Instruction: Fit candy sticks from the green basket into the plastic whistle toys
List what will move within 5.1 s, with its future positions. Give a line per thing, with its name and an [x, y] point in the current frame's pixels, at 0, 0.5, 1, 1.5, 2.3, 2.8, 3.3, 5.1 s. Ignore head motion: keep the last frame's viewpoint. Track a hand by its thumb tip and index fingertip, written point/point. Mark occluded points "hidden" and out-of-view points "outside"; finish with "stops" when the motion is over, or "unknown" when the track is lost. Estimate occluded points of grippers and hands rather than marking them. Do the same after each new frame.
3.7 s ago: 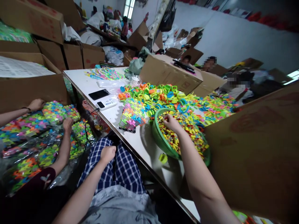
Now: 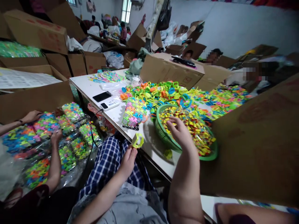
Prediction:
yellow plastic toy: [138, 141] [151, 130] [145, 125] [141, 127] [141, 122] [140, 121] [140, 122] hidden
left hand: [134, 148]/[138, 148] [142, 141]/[139, 130] [124, 127]/[124, 127] [122, 123]/[124, 120] [140, 124]/[141, 121] [142, 124]/[141, 121] [139, 125]/[139, 119] [116, 148]/[121, 148]
right hand: [164, 123]/[165, 120] [143, 137]/[141, 137] [138, 127]/[136, 128] [136, 128]/[134, 127] unknown

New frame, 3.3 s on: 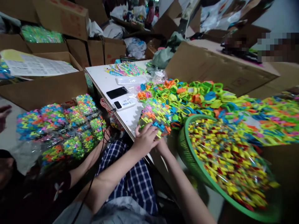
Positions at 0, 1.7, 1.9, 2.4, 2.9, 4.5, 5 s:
green plastic toy: hidden hidden hidden [207, 112] [170, 142] hidden [162, 139]
left hand: [158, 139]/[159, 132] [124, 154]/[129, 156] [123, 153]/[128, 155] [118, 153]/[123, 154] [121, 152]/[124, 154] unknown
right hand: [149, 136]/[147, 135] [156, 81]/[157, 83] [164, 81]/[165, 85] [196, 120]/[190, 116] [158, 142]/[157, 140] unknown

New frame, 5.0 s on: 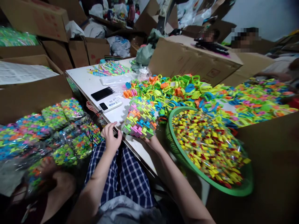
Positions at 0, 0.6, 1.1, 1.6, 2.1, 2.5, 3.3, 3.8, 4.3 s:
display card of colorful toys: [141, 118] [144, 118] [147, 120] [148, 123] [148, 123] [146, 121] [142, 123] [143, 121] [144, 119]
green plastic toy: [149, 134] [152, 134] [156, 137] [158, 140] [158, 140] [155, 138] [151, 138] stops
left hand: [121, 130]/[121, 124] [125, 134]/[127, 134] [131, 137]/[133, 135] [132, 139]/[133, 139] [131, 140]/[133, 138] [129, 139]/[132, 138] [128, 134]/[129, 135] [126, 134]/[128, 133] [107, 165]/[112, 168]
right hand: [141, 136]/[138, 132] [142, 138]/[141, 134] [142, 142]/[146, 139] [141, 142]/[144, 144] [141, 141]/[145, 151] [139, 141]/[145, 150] [141, 139]/[142, 144] [142, 140]/[144, 150] [141, 140]/[141, 147]

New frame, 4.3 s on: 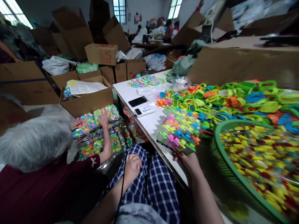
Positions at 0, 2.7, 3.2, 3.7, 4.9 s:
display card of colorful toys: [180, 129] hidden [178, 128] [175, 130] [171, 131]

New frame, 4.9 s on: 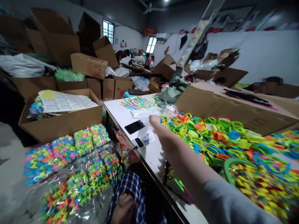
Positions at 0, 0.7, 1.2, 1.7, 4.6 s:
clear plastic bag: hidden [181, 87] [228, 122] [142, 202] hidden
left hand: [129, 206]/[137, 207] [127, 204]/[136, 206] [138, 221]/[143, 215] outside/[117, 203] unknown

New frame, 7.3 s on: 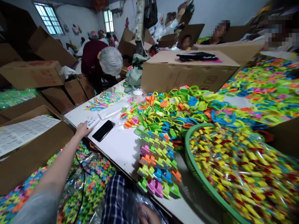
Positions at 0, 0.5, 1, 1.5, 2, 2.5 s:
clear plastic bag: [140, 221] [141, 219] outside outside outside outside
left hand: [93, 127]/[86, 121] [76, 130]/[72, 125] outside outside outside [94, 197]/[91, 194]

